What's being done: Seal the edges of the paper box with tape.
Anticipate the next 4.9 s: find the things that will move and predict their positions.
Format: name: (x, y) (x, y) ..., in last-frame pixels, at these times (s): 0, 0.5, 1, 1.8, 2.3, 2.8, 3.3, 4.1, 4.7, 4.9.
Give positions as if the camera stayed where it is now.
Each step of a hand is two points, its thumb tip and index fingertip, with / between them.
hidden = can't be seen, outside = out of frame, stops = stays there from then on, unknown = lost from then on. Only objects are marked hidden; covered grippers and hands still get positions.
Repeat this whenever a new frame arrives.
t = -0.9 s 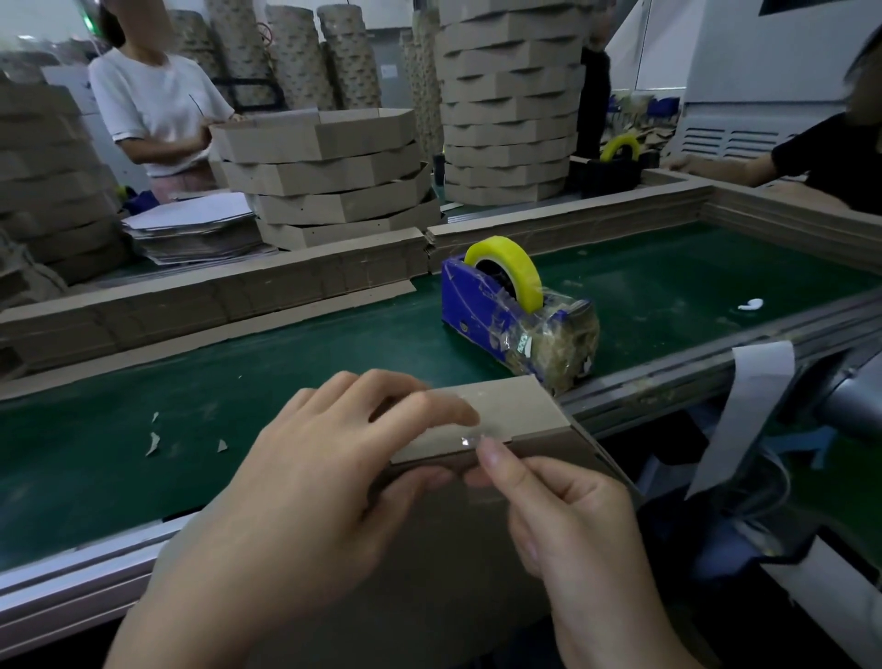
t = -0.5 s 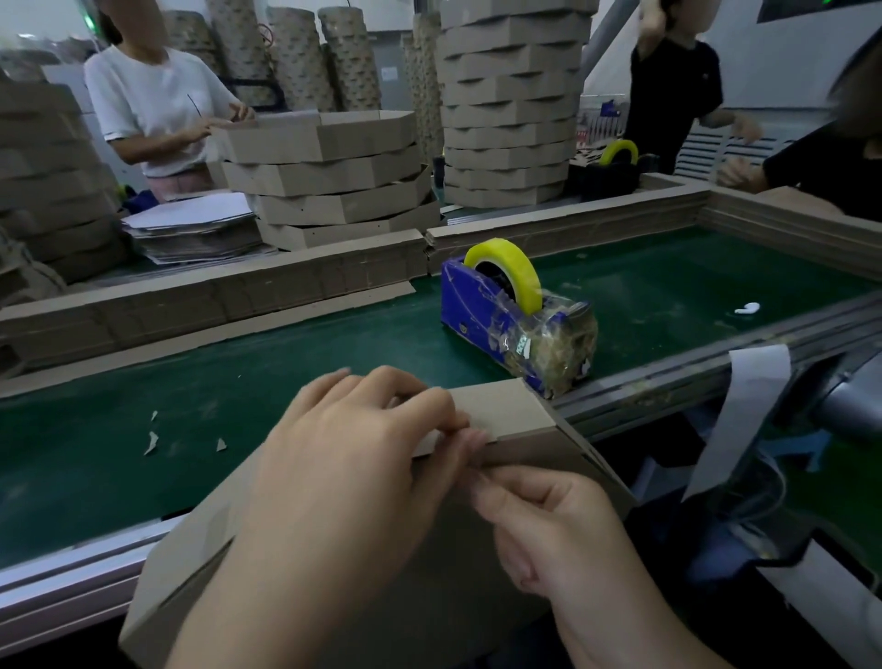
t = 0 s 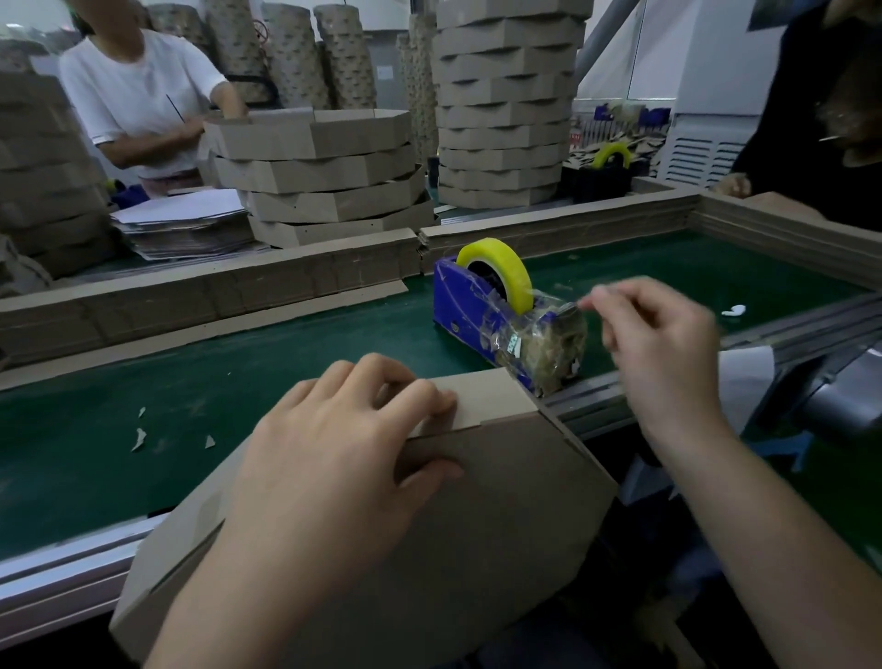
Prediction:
octagonal brown cardboard box: (393, 531) (388, 526) (386, 528) (374, 531) (369, 532) (358, 526) (361, 524) (366, 515) stops
strip of clear tape: hidden (552, 288) (565, 330) (457, 394) (475, 399) hidden hidden hidden hidden hidden
strip of clear tape: hidden hidden hidden hidden hidden hidden hidden (577, 319) (601, 357) (595, 355)
left hand: (451, 475)/(434, 423) (446, 469)/(429, 416) (441, 464)/(445, 400) (458, 452)/(418, 419) (438, 436)/(456, 407) (421, 431)/(441, 399) (432, 434)/(455, 404) (433, 425)/(455, 396) (448, 430)/(467, 402) (451, 421)/(457, 395)
right hand: (595, 282)/(574, 308) (555, 282)/(556, 292) (579, 339)/(580, 350) (491, 392)/(503, 411) (483, 400)/(508, 426) (518, 393)/(563, 412) (550, 302)/(552, 308) (589, 315)/(603, 326) (606, 358)/(618, 370) (599, 355)/(611, 366)

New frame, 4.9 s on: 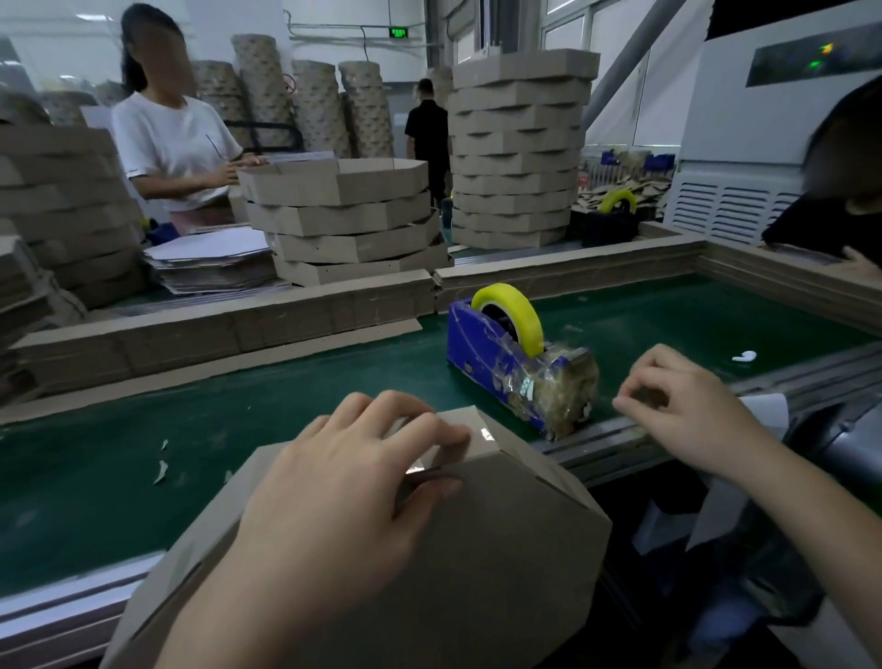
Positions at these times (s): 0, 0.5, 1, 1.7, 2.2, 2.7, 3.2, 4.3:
octagonal brown cardboard box: (383, 559) (382, 573) (382, 578) (378, 582) (387, 593) outside outside (334, 151)
strip of clear tape: (606, 400) (452, 426) (451, 434) (449, 450) (416, 426) hidden hidden hidden
left hand: (468, 466)/(473, 441) (466, 503)/(435, 471) (463, 513)/(450, 426) (446, 505)/(441, 450) (436, 532)/(411, 392) unknown
right hand: (610, 400)/(622, 412) (478, 407)/(494, 416) (487, 429)/(507, 439) (476, 446)/(522, 474) (456, 522)/(439, 421) unknown

